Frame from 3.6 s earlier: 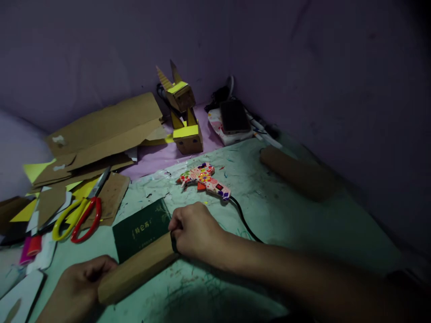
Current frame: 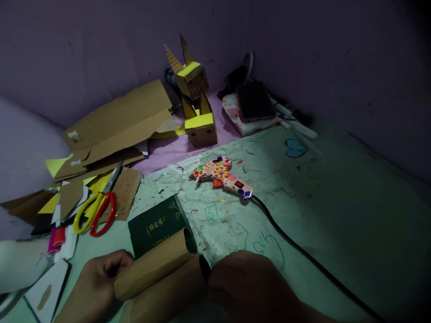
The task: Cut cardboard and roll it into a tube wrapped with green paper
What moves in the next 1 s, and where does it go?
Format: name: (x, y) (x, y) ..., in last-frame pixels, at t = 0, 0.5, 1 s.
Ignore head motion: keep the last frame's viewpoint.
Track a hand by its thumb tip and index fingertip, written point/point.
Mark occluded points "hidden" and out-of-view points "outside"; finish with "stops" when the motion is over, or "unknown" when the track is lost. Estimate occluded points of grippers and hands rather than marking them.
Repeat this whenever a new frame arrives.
right hand: (210, 288)/(216, 296) (207, 306)/(220, 300) outside

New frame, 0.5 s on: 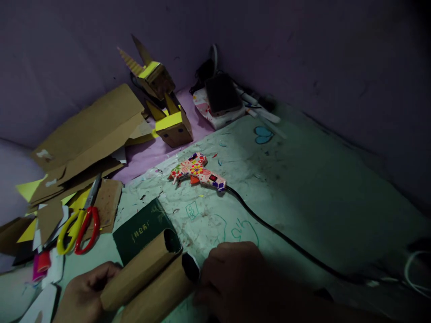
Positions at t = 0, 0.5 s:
right hand: (194, 299)/(207, 291) (217, 315)/outside

